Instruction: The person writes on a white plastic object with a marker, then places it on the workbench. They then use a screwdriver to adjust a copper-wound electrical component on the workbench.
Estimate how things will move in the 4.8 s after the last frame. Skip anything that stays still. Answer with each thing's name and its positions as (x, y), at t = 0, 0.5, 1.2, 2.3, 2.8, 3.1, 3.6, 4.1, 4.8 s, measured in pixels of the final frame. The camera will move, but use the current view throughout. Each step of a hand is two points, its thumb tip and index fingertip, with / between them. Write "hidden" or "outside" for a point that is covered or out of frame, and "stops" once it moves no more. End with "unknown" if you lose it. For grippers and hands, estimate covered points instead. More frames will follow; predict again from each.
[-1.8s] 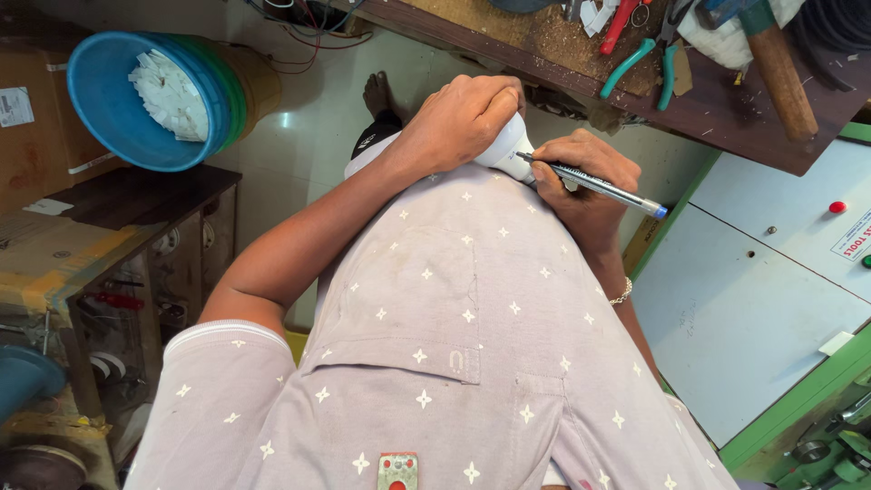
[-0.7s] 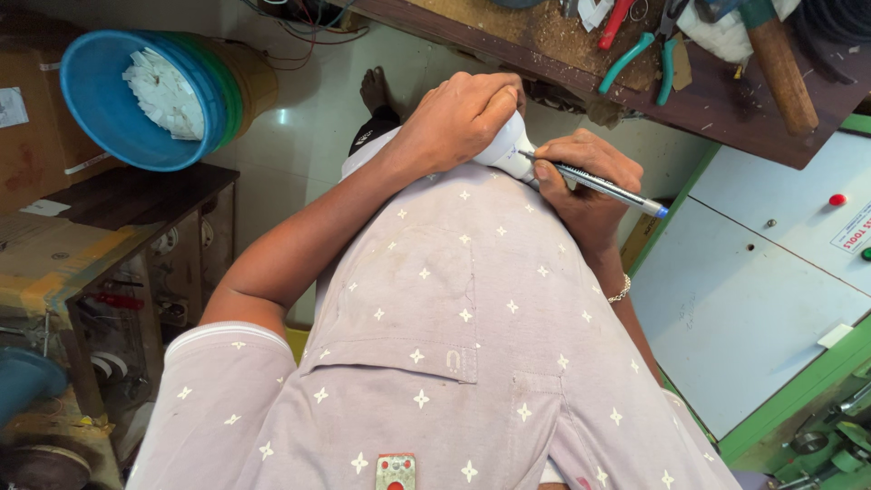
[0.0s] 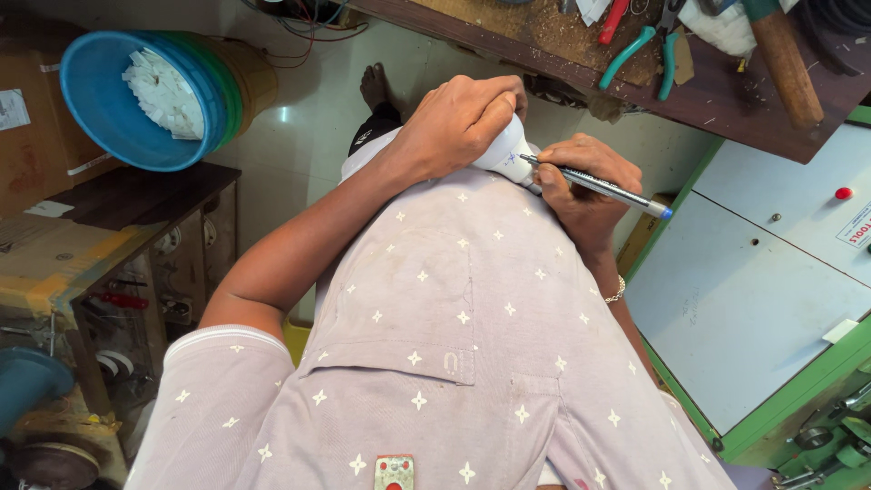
silver marker with blue end: (596, 185) (600, 182) (598, 201) (599, 201) (601, 190) (621, 191) (622, 206) (599, 204) (606, 198)
left hand: (504, 100)/(513, 115) (506, 105)/(513, 116) (517, 133)/(518, 117) (516, 144)/(516, 123) (516, 143)/(516, 122) (519, 131)/(519, 117) (532, 128)/(526, 114) stops
right hand: (537, 162)/(544, 155) (540, 166)/(545, 161) (538, 179)/(548, 170) (541, 178)/(550, 167) (547, 168)/(552, 162) (578, 177)/(570, 166) (565, 182)/(573, 173) (537, 179)/(553, 173) (551, 174)/(559, 169)

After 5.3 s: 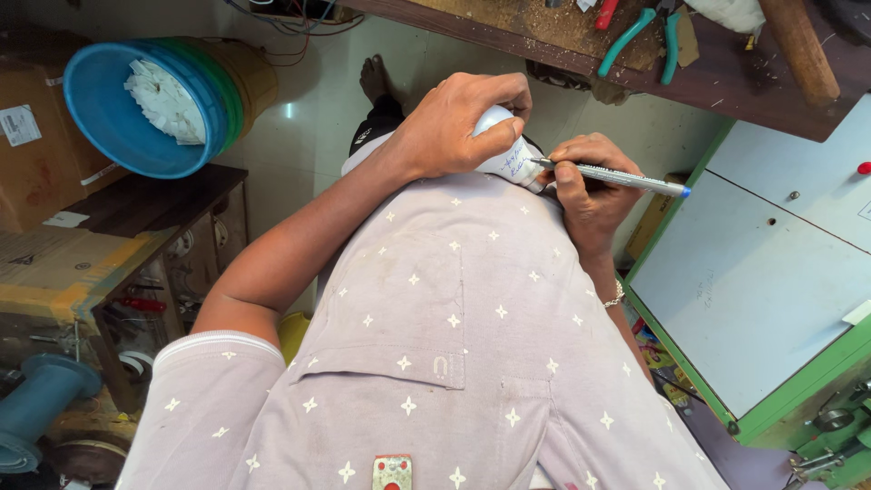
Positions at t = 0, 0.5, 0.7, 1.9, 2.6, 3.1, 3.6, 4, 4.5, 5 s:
silver marker with blue end: (610, 176) (605, 153) (602, 143) (800, 206) (817, 114) (819, 65) (815, 64) (807, 79) (808, 59) (756, 52)
white LED bulb: (506, 146) (503, 147) (503, 148) (758, 173) (778, 64) outside hidden hidden hidden hidden
blue light bulb carton: hidden hidden hidden outside outside outside (741, 4) (731, 1) outside outside
left hand: (512, 129)/(514, 116) (511, 131)/(512, 114) (510, 131)/(510, 115) outside (664, 37)/outside (668, 53)/outside (706, 16)/outside (709, 68)/(756, 33) (720, 28)/outside (700, 47)/outside
right hand: (557, 162)/(557, 157) (560, 145)/(556, 142) (563, 142)/(557, 142) (744, 209)/(801, 139) (775, 100)/(840, 15) (773, 44)/outside (793, 23)/(804, 13) (817, 25)/(810, 26) (795, 23)/outside (726, 12)/(748, 18)

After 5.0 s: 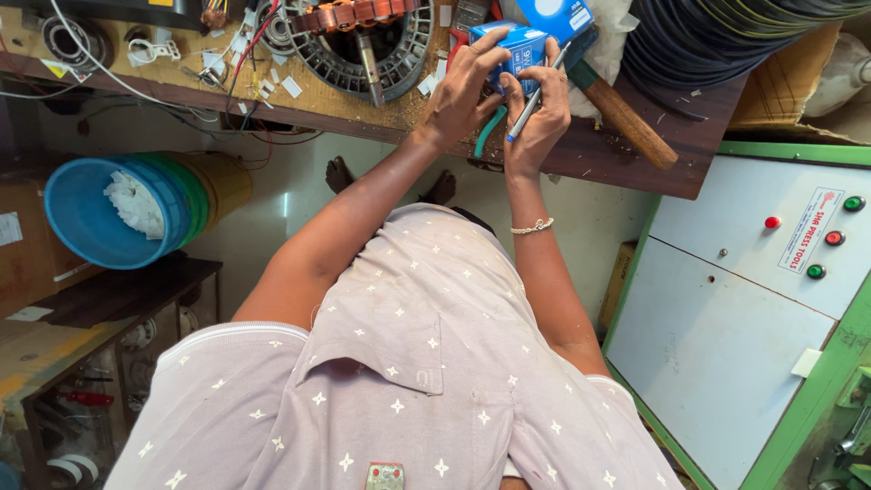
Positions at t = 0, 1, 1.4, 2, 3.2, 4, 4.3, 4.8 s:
silver marker with blue end: (535, 98) (570, 34) (541, 45) outside (666, 182) (463, 226) (451, 244) (437, 240)
white LED bulb: hidden hidden hidden hidden (514, 178) (393, 205) (389, 207) (384, 202)
blue light bulb carton: (510, 57) (506, 23) (444, 75) (502, 39) (489, 80) hidden hidden hidden
blue light bulb carton: (555, 15) outside outside outside hidden hidden hidden hidden
left hand: (507, 100)/(505, 52) (499, 84)/(493, 8) (448, 113)/(418, 53) (528, 46)/outside (530, 180)/(516, 133) (393, 165)/(399, 173) (384, 181)/(389, 179) (384, 178)/(390, 177)
right hand: (502, 72)/(520, 74) (531, 16)/outside (504, 44)/outside outside (719, 191)/(651, 138) (442, 217)/(435, 203) (412, 223)/(418, 213) (397, 219)/(401, 213)

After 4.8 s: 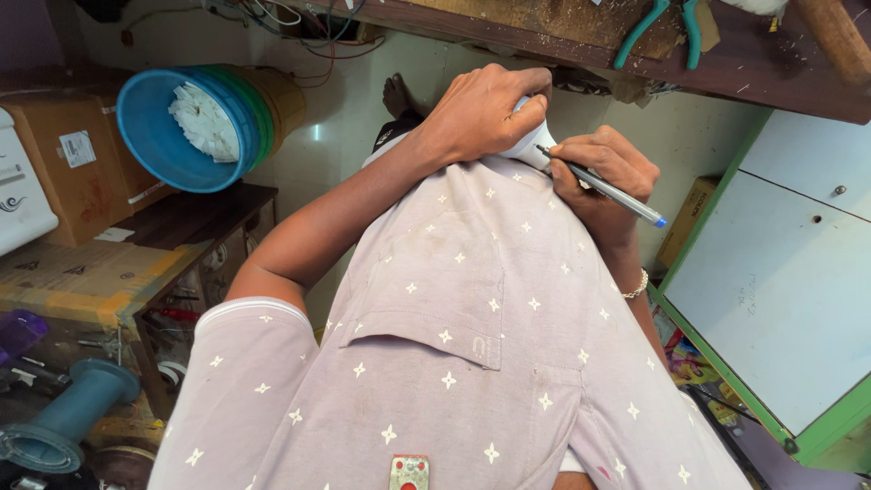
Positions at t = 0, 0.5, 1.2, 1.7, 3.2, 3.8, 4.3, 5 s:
silver marker with blue end: (602, 185) (606, 173) (623, 183) (623, 186) (626, 172) (622, 179) (629, 177) (634, 161)
left hand: (537, 106)/(535, 105) (532, 104)/(531, 101) (536, 105)/(544, 99) (545, 116)/(546, 104) (535, 119)/(540, 100) (543, 130)/(548, 106) (541, 129)/(546, 108) (538, 136)/(546, 110)
right hand: (550, 158)/(559, 150) (554, 151)/(561, 142) (567, 157)/(573, 147) (563, 163)/(576, 154) (564, 155)/(573, 148) (563, 158)/(575, 149) (568, 157)/(578, 148) (578, 142)/(583, 134)

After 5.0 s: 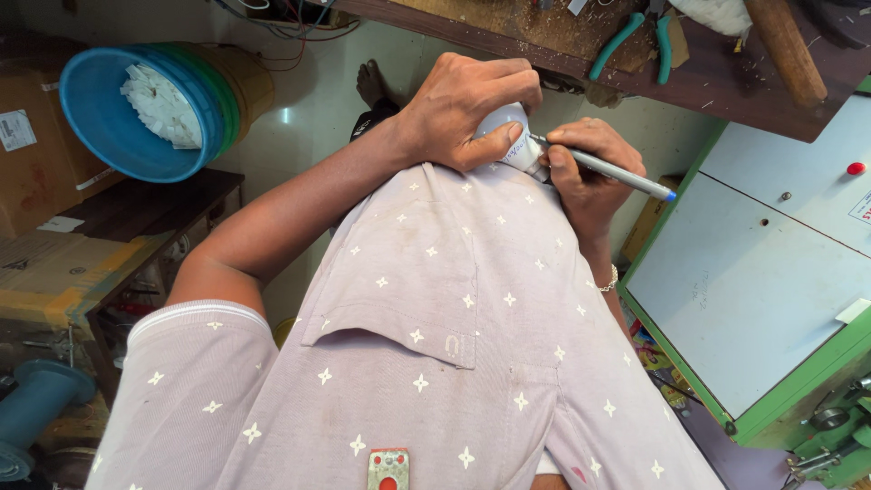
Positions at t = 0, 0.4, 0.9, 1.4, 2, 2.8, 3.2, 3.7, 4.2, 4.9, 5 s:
silver marker with blue end: (603, 166) (616, 167) (601, 188) (602, 184) (607, 177) (606, 163) (608, 152) (642, 148) (664, 153) outside outside
white LED bulb: (512, 139) (511, 139) (517, 137) (520, 139) (519, 144) (520, 145) (519, 147) (517, 140) (633, 113) outside outside
left hand: (509, 135)/(518, 109) (514, 118)/(521, 99) (525, 106)/(522, 100) (523, 109)/(524, 102) (525, 115)/(524, 107) (525, 125)/(524, 108) (523, 124)/(521, 109) (522, 99)/(527, 97) (636, 48)/outside outside outside
right hand: (549, 144)/(554, 135) (573, 156)/(570, 145) (540, 163)/(551, 160) (547, 162)/(555, 157) (560, 157)/(561, 152) (564, 150)/(559, 147) (569, 147)/(563, 145) (601, 125)/(592, 110) (590, 147)/(662, 79) outside outside

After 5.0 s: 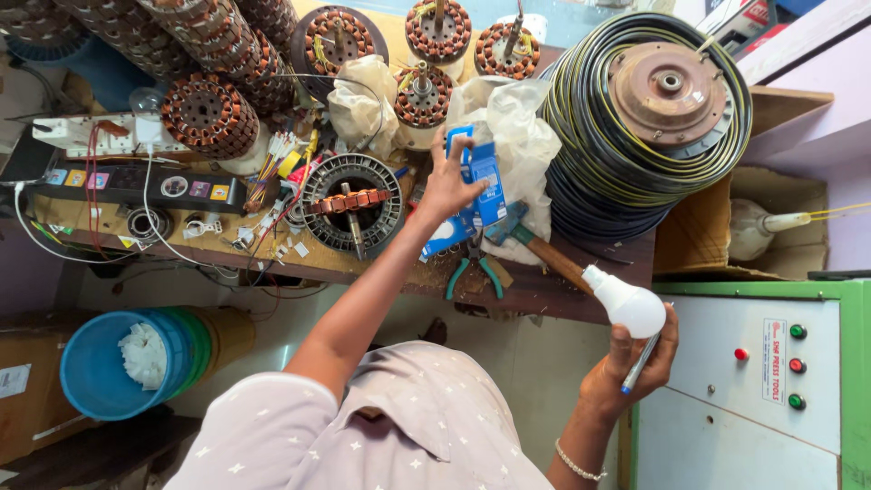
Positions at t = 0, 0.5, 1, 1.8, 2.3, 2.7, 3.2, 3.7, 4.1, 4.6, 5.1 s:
silver marker with blue end: (644, 354) (635, 284) (575, 261) (538, 258) (565, 244) (523, 245) (518, 252) (486, 271) (455, 294) (456, 296) (521, 255)
white LED bulb: (629, 305) (601, 238) (516, 240) hidden hidden hidden hidden hidden hidden hidden hidden
blue light bulb carton: (445, 233) (445, 233) (445, 233) (445, 233) (445, 233) (445, 233) (445, 233) (445, 233) (401, 241) (403, 243) (422, 251)
blue light bulb carton: (479, 177) (502, 217) (501, 235) (503, 235) (503, 227) (500, 222) (491, 220) (472, 224) (445, 237) (444, 241) (489, 226)
left hand: (487, 184)/(471, 141) (509, 243)/(509, 174) (507, 257)/(514, 192) (510, 230)/(491, 212) (493, 224)/(492, 203) (495, 239)/(489, 205) (503, 248)/(489, 214) (471, 246)/(472, 235) (413, 284)/(409, 254) (410, 280)/(407, 262) (478, 254)/(475, 205)
right hand: (618, 326)/(665, 306) (596, 257)/(638, 220) (549, 244)/(579, 222) (522, 236)/(527, 235) (543, 222)/(547, 214) (494, 231)/(505, 222) (499, 231)/(507, 227) (469, 250)/(476, 254) (442, 272)/(454, 280) (454, 274)/(454, 273) (493, 233)/(508, 236)

